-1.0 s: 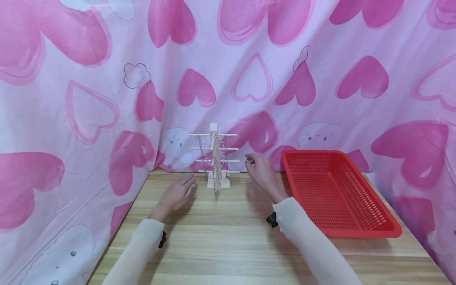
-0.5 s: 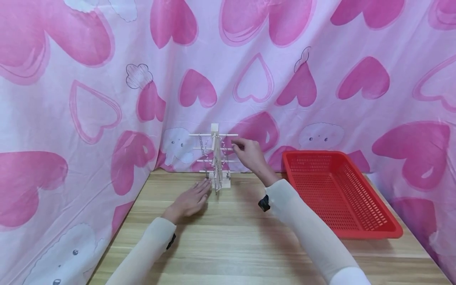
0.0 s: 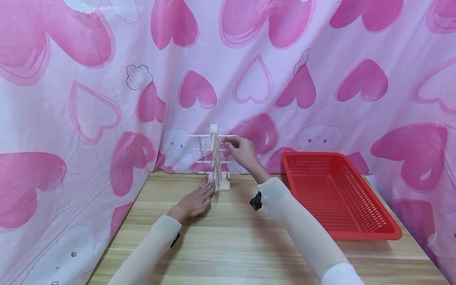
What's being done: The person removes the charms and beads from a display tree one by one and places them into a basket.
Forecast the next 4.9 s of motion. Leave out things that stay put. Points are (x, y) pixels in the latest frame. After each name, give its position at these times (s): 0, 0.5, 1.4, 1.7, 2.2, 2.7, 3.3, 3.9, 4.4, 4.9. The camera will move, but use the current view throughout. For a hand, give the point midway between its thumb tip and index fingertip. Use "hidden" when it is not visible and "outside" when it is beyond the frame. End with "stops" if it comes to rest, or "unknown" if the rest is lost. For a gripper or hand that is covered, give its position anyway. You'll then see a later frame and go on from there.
thin chain necklace with ring pendant: (226, 161) (226, 161) (229, 161) (233, 161) (241, 159) (247, 159) (257, 154) (270, 149) (290, 147) (302, 147)
right hand: (226, 141) (224, 140) (229, 137) (234, 134) (242, 132) (249, 129) (261, 124) (278, 118) (299, 113) (317, 113)

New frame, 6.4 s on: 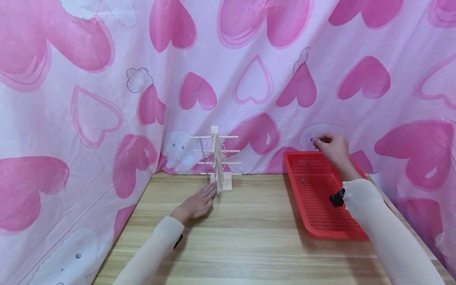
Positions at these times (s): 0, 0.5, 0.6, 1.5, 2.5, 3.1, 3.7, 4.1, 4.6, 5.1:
thin chain necklace with ring pendant: (307, 166) (306, 172) (306, 173) (302, 180) stops
right hand: (317, 140) (316, 148) (317, 149) (306, 167) (303, 165) (285, 154) (265, 152) (253, 150) (233, 154) (220, 158)

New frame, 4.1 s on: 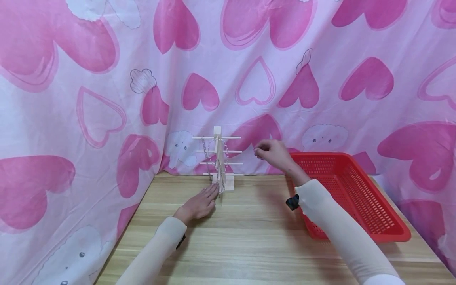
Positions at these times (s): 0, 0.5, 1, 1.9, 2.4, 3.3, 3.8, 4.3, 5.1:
thin chain necklace with bar pendant: hidden hidden hidden (222, 179) (221, 180) (220, 183) (221, 184) (225, 183) (243, 176)
right hand: (255, 151) (236, 155) (223, 158) (219, 163) (219, 164) (218, 164) (220, 165) (224, 164) (243, 156)

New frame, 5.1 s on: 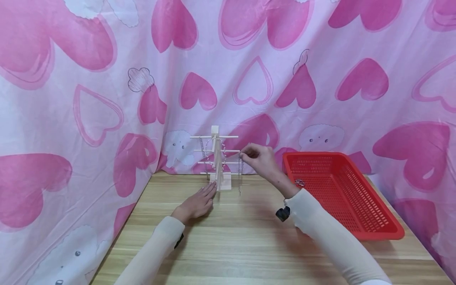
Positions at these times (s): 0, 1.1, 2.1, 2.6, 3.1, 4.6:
thin chain necklace with bar pendant: (240, 175) (272, 156) (300, 146) (310, 148) (320, 152) (325, 173)
right hand: (241, 155) (277, 134) (307, 122) (321, 126) (331, 130) (340, 159)

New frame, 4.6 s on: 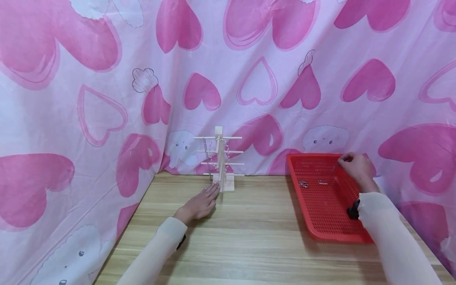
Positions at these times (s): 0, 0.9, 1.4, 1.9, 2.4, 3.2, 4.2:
thin chain necklace with bar pendant: (329, 175) (323, 180) stops
right hand: (345, 161) (329, 169) (327, 171) (330, 174) (328, 172) (301, 156) (241, 146)

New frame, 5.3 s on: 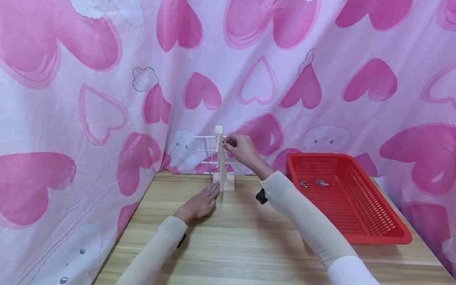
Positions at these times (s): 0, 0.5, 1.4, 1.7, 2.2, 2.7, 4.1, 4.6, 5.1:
white bead necklace: (220, 158) (220, 158) (218, 160) (217, 162) (216, 165) (217, 166) (247, 156) (262, 152) (284, 146)
right hand: (223, 144) (224, 144) (223, 145) (222, 147) (220, 151) (222, 152) (254, 142) (272, 136) (295, 130)

